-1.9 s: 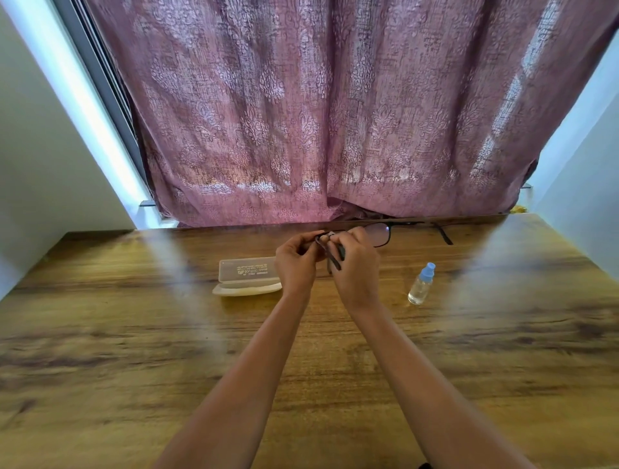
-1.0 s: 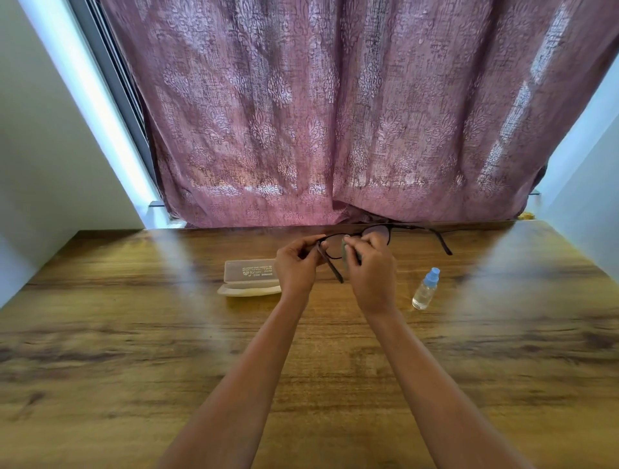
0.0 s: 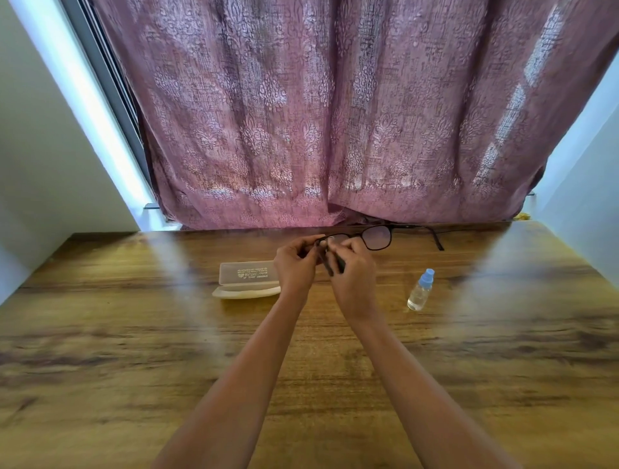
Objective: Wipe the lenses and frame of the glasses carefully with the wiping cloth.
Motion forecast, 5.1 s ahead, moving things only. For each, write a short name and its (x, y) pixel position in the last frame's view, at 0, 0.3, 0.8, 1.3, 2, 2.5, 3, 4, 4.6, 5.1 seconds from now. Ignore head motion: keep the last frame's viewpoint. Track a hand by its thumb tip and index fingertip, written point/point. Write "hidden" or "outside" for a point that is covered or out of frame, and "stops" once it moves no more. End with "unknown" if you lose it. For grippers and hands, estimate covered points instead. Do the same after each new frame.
black-framed glasses: (358, 236) (356, 236) (355, 235) (356, 234) (345, 233) (350, 231) (354, 232) (345, 232) (334, 231) (334, 235)
gray wiping cloth: (337, 262) (351, 253) (350, 251) (335, 258) (347, 255) (336, 254) (330, 255) (336, 252) (373, 246) (366, 251)
left hand: (321, 247)/(321, 241) (321, 250)/(322, 245) (321, 246)/(322, 240) (318, 249)/(321, 241) (312, 242)/(312, 238) (311, 246)/(315, 240) (313, 245)/(314, 240) (312, 243)/(314, 238) (302, 232)/(303, 231) (302, 235)/(300, 232)
right hand: (330, 252)/(330, 239) (346, 244)/(347, 238) (341, 241)/(342, 233) (327, 250)/(328, 238) (344, 247)/(340, 238) (327, 247)/(327, 234) (326, 244)/(326, 233) (329, 245)/(329, 235) (367, 236)/(368, 227) (363, 244)/(363, 235)

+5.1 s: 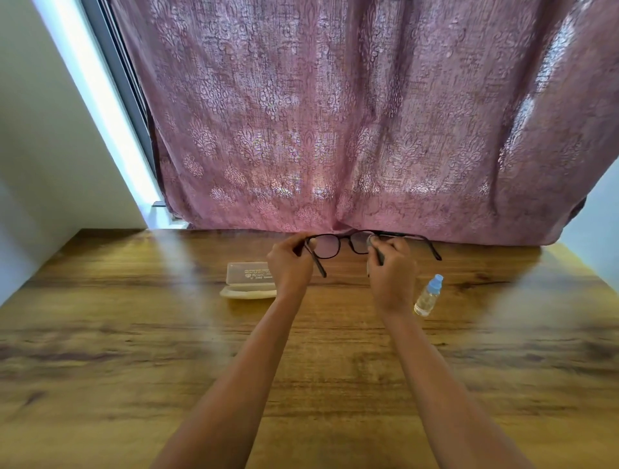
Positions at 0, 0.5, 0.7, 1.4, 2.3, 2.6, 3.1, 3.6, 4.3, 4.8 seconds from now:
black-framed glasses: (344, 238) (347, 237) (342, 238) (345, 234) (346, 237) (341, 239) (343, 237) (342, 239) (332, 217) (336, 230)
gray wiping cloth: (376, 254) (360, 256) (370, 251) (364, 251) (373, 248) (371, 250) (360, 246) (358, 257) (381, 246) (342, 236)
left hand: (313, 238)/(311, 234) (314, 239)/(312, 237) (310, 238)/(308, 236) (317, 232)/(314, 228) (316, 237)/(314, 234) (311, 239)/(310, 235) (310, 238)/(309, 233) (309, 238)/(310, 234) (326, 218)/(324, 214) (326, 223)/(329, 216)
right hand: (373, 248)/(373, 239) (359, 244)/(358, 233) (368, 247)/(368, 233) (362, 245)/(359, 234) (373, 243)/(370, 239) (374, 250)/(374, 233) (362, 246)/(361, 232) (353, 251)/(350, 236) (387, 230)/(390, 223) (338, 228)/(333, 209)

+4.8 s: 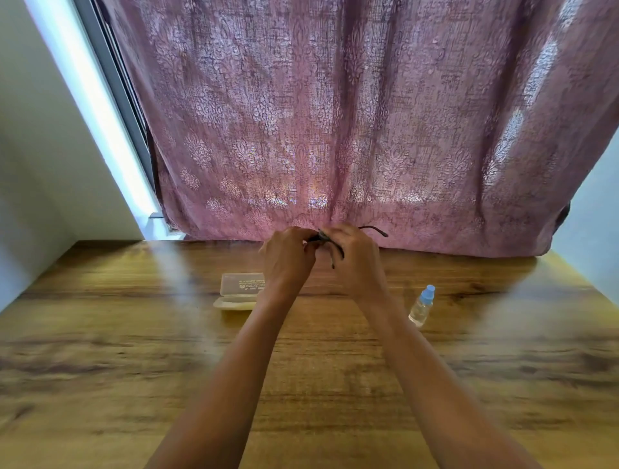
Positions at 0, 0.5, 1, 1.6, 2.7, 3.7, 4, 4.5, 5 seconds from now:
black-framed glasses: (327, 241) (334, 245) (333, 246) (329, 246) (327, 249) (307, 252) (301, 263) (307, 269) (313, 256)
gray wiping cloth: (333, 248) (371, 252) (373, 251) (371, 248) (367, 251) (392, 264) (392, 284) (392, 267) (384, 262)
left hand: (317, 234)/(319, 227) (317, 243)/(316, 237) (316, 243)/(316, 237) (315, 242)/(312, 237) (312, 244)/(310, 238) (293, 227)/(295, 228) (274, 230)/(282, 236) (286, 265)/(278, 268) (279, 253)/(289, 263)
right hand: (328, 240)/(324, 221) (371, 247)/(365, 237) (370, 241)/(369, 233) (368, 241)/(366, 232) (365, 245)/(362, 237) (401, 252)/(400, 254) (392, 250)/(379, 264) (385, 228)/(373, 247) (385, 225)/(373, 237)

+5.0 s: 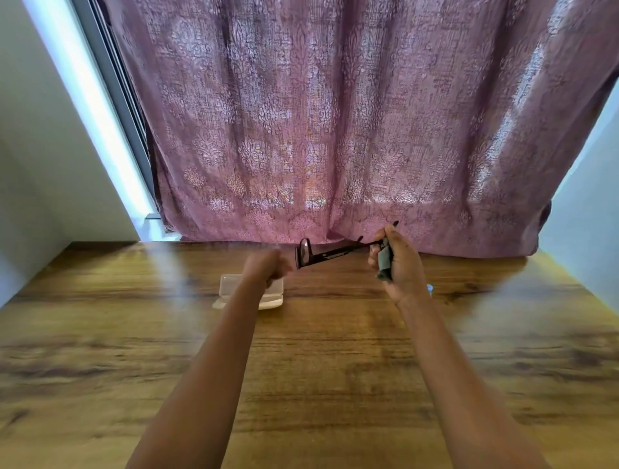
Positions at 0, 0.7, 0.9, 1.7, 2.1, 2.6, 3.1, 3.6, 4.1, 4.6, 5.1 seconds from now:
gray wiping cloth: (385, 261) (378, 259) (380, 247) (330, 251) (350, 248) (377, 239) (384, 231) (373, 246) (357, 249) (355, 255) (375, 255)
left hand: (280, 254)/(290, 263) (317, 245)/(315, 238) (314, 249)/(311, 241) (311, 244)/(312, 239) (308, 244)/(310, 238) (313, 245)/(314, 238) (311, 245)/(313, 239) (309, 243)/(310, 238) (311, 243)/(312, 240) (309, 245)/(311, 240) (297, 252)/(298, 247)
right hand: (385, 225)/(374, 237) (387, 225)/(371, 238) (397, 224)/(392, 225) (331, 249)/(328, 234) (352, 247)/(347, 233) (381, 238)/(373, 225) (381, 232)/(373, 221) (375, 242)/(365, 232) (355, 245)/(350, 233) (353, 249)/(345, 234) (384, 248)/(381, 235)

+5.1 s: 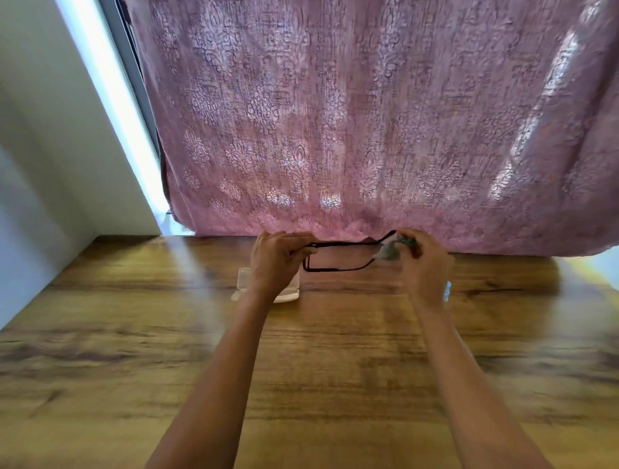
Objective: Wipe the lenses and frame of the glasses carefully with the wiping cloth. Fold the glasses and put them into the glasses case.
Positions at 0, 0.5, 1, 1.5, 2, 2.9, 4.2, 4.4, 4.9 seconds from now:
black-framed glasses: (326, 255) (314, 268) (307, 273) (316, 276) (315, 277) (320, 275) (327, 268) stops
gray wiping cloth: (395, 249) (373, 329) (371, 346) stops
left hand: (315, 246)/(316, 241) (299, 257)/(299, 247) (292, 258)/(292, 246) (286, 258)/(286, 244) (281, 261)/(281, 246) (282, 259)/(279, 234) (291, 269)/(295, 246) (291, 265)/(294, 247) (286, 251)/(293, 250)
right hand: (402, 243)/(400, 230) (377, 326)/(368, 316) (348, 305)/(348, 293) (361, 292)/(374, 273) (357, 296)/(352, 270) (365, 288)/(356, 270) (372, 277)/(375, 262) (373, 271)/(375, 258) (370, 264)/(364, 257)

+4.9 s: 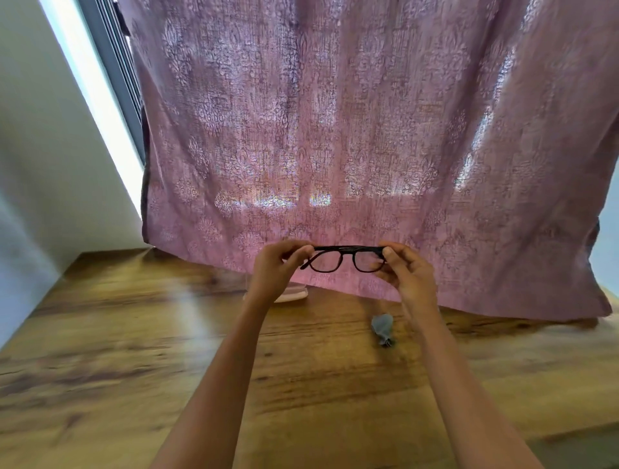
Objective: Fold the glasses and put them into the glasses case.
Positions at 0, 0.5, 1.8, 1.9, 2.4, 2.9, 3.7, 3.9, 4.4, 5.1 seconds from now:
black-framed glasses: (347, 255) (338, 256) (300, 257) (300, 260) (295, 295) (294, 306) (290, 315) (289, 316) (290, 321) (292, 326)
translucent glasses case: (287, 293) (287, 293) (278, 286) (281, 287) (290, 290) (292, 296) (290, 302) (289, 304) (289, 307) (291, 313)
left hand: (310, 247)/(315, 245) (302, 241)/(308, 253) (248, 303)/(243, 304) (252, 306)/(245, 304) (265, 318)/(259, 302) (266, 320)/(262, 306) (259, 308)/(259, 306) (260, 312)/(259, 309) (265, 313)/(264, 317) (259, 320)/(265, 319)
right hand: (385, 251)/(379, 245) (373, 251)/(370, 245) (323, 249)/(321, 248) (323, 251)/(321, 251) (319, 285)/(317, 285) (316, 291)/(322, 295) (313, 315)/(320, 311) (313, 316)/(320, 310) (313, 314)/(317, 310) (314, 321)/(320, 319)

